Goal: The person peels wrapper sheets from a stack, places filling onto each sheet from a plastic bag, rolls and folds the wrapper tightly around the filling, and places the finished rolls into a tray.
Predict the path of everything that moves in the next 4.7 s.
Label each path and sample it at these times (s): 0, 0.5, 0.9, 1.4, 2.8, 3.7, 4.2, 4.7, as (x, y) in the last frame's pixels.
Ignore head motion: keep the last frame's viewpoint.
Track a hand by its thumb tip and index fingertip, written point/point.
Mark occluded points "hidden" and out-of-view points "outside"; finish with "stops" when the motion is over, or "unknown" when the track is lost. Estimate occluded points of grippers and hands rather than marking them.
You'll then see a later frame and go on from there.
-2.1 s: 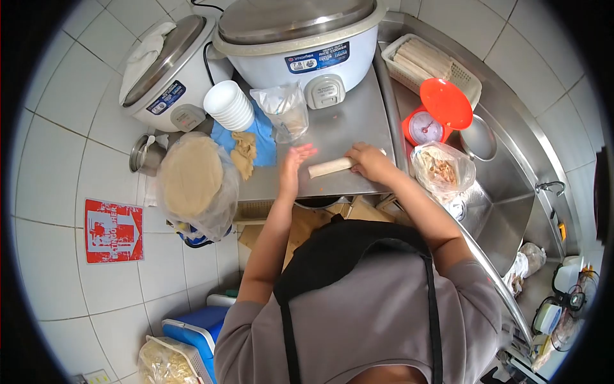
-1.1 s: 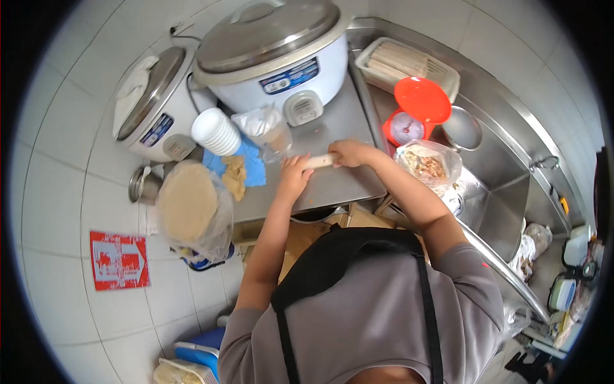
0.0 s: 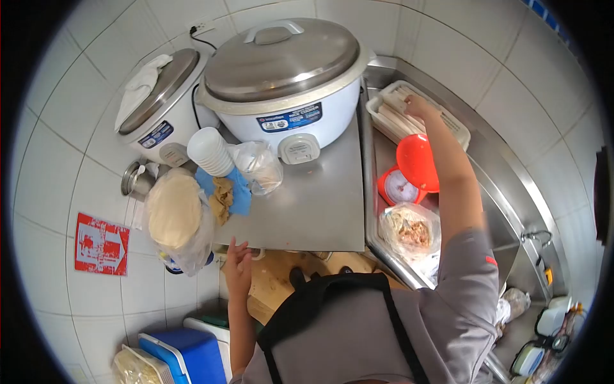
thin round wrapper sheet: (175, 209) (175, 209) (170, 212) (175, 207) (310, 182) (317, 210) (325, 208) (320, 205)
left hand: (248, 256)/(234, 237) (208, 271)/(194, 259) (183, 221)/(180, 217) (181, 209)/(183, 211) (265, 165)/(267, 158) (302, 241)/(299, 212) (311, 240)/(314, 230) (284, 215)/(280, 210)
right hand: (404, 112)/(404, 100) (398, 112)/(400, 100) (388, 118)/(382, 100) (325, 199)/(319, 168) (308, 206)/(310, 166) (336, 172)/(339, 172) (377, 206)/(385, 208) (350, 226)/(354, 222)

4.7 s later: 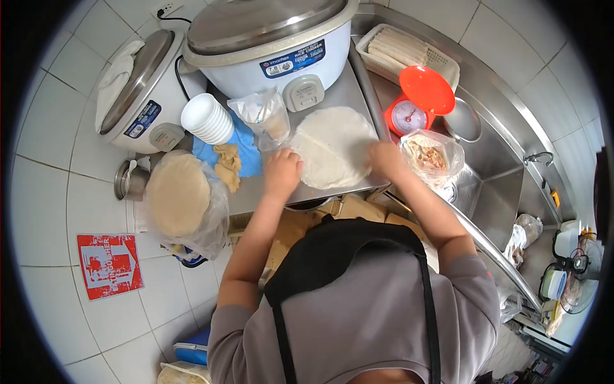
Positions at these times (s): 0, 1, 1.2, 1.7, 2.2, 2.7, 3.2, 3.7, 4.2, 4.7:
thin round wrapper sheet: (335, 147) (337, 151) (334, 151) (336, 151) (344, 139) (479, 192) hidden hidden hidden hidden
thin round wrapper sheet: (178, 195) (178, 195) (178, 195) (178, 195) (178, 195) (178, 195) (177, 196) (175, 196) (182, 194) (110, 221)
left hand: (303, 163)/(297, 159) (325, 140)/(318, 125) (322, 145)/(312, 128) (315, 148)/(307, 133) (337, 164)/(337, 157) (190, 195)/(189, 194) (198, 186)/(196, 188) (198, 191)/(196, 191) (160, 191)/(164, 189) (76, 221)/(79, 213)
right hand: (370, 162)/(373, 158) (333, 131)/(331, 116) (336, 129)/(337, 113) (336, 142)/(344, 118) (365, 153)/(353, 140) (492, 171)/(492, 179) (452, 118)/(440, 100) (203, 193)/(200, 189) stops

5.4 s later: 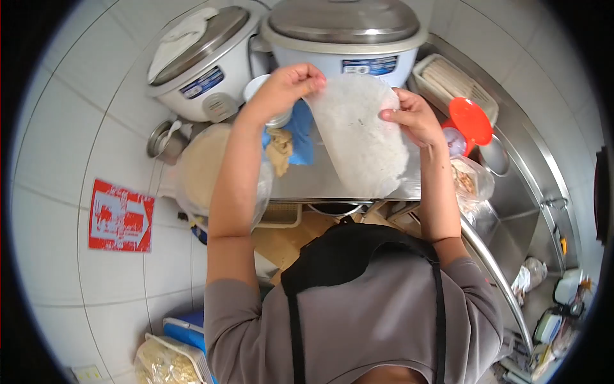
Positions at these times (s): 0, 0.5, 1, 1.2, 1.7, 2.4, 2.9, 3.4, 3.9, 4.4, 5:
thin round wrapper sheet: (363, 134) (399, 169) (382, 165) (384, 167) (381, 161) stops
clear plastic bag of filling: (470, 181) (470, 181) (470, 181) (470, 181) (463, 183) (461, 185) stops
portion of minced filling: hidden hidden hidden hidden hidden hidden hidden (470, 187) (462, 185) (471, 186) (471, 113)
left hand: (322, 82)/(324, 84) (348, 155)/(349, 150) (351, 158)/(353, 151) (356, 170)/(354, 156) (405, 165)/(403, 149) (458, 167)/(463, 169) (472, 161)/(475, 169) (455, 172)/(455, 176) (456, 174)/(457, 176) (454, 170)/(455, 173) (450, 174)/(445, 159)
right hand: (383, 112)/(375, 99) (414, 206)/(407, 191) (415, 156)/(412, 152) (417, 160)/(416, 156) (465, 172)/(466, 171) (465, 198)/(469, 184) (458, 193)/(464, 180) (464, 189)/(466, 183) (458, 188)/(461, 179) (472, 189)/(467, 179) (473, 115)/(471, 104)

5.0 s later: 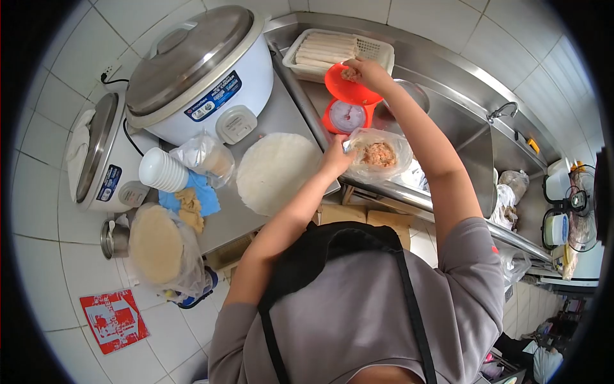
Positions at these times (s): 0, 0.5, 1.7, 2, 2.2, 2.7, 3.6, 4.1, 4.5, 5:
portion of minced filling: (350, 74) (355, 79) (356, 89) (302, 109) (267, 169) (277, 171) (269, 175) (263, 180) (255, 184) (251, 187)
left hand: (355, 150)/(344, 136) (352, 148)/(343, 134) (293, 170)/(285, 155) (243, 185)/(238, 176) (252, 177)/(248, 168) (272, 174)/(272, 168) (270, 181)/(266, 174) (264, 187)/(260, 175) (256, 189)/(250, 176) (254, 191)/(248, 178)
right hand: (354, 75)/(346, 64) (361, 76)/(356, 69) (351, 98)/(346, 91) (306, 116)/(296, 113) (270, 175)/(254, 166) (281, 169)/(273, 167) (275, 175)/(273, 170) (274, 181)/(270, 175) (265, 183)/(260, 179) (261, 188)/(258, 183)

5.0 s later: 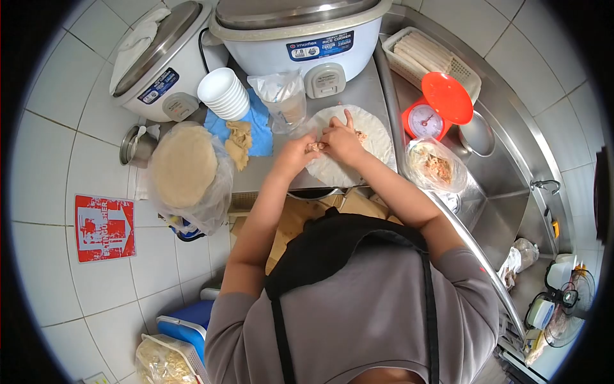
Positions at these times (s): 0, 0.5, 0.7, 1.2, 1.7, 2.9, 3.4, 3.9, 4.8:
portion of minced filling: (317, 147) (338, 143) (343, 141) (357, 140) (363, 138) (327, 147) (328, 146) (366, 138) (342, 143)
left hand: (320, 152)/(319, 137) (335, 146)/(335, 143) (340, 145)/(341, 144) (357, 143)/(357, 136) (357, 142)/(357, 137) (373, 137)/(371, 132) (376, 140)/(375, 135) (366, 143)/(366, 136) (340, 154)/(338, 138)
right hand: (324, 152)/(323, 145) (338, 149)/(340, 143) (344, 149)/(344, 142) (355, 148)/(357, 138) (366, 147)/(364, 133) (375, 146)/(372, 132) (380, 139)/(377, 133) (376, 142)/(370, 133) (351, 143)/(347, 139)

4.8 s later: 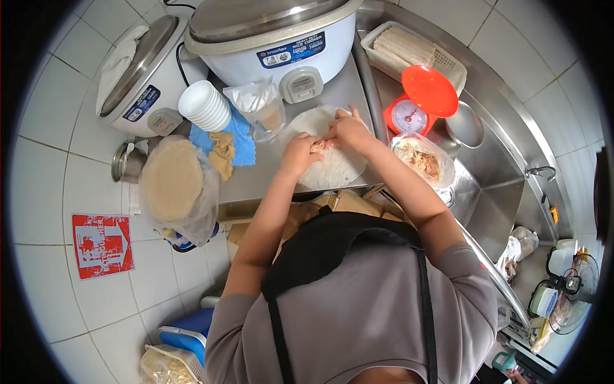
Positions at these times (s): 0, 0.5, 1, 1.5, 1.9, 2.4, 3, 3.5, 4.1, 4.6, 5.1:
thin round wrapper sheet: (325, 147) (325, 147) (325, 147) (325, 147) (326, 147) (325, 137) (324, 135) (321, 133) (323, 138) stops
left hand: (321, 157)/(318, 141) (306, 160)/(304, 144) (300, 152)/(301, 145) (299, 159)/(291, 143) (332, 190)/(331, 181) (324, 157)/(318, 152) (302, 131)/(298, 130) (305, 105)/(304, 116) (296, 103)/(311, 119) (314, 114)/(319, 122) (317, 118)/(319, 124)
right hand: (332, 145)/(327, 142) (321, 151)/(317, 143) (360, 132)/(356, 127) (357, 133)/(354, 129) (361, 126)/(356, 124) (362, 147)/(360, 141) (353, 116)/(349, 112) (308, 150)/(310, 144) (299, 173)/(293, 165) (326, 158)/(321, 150) (334, 159)/(327, 146)

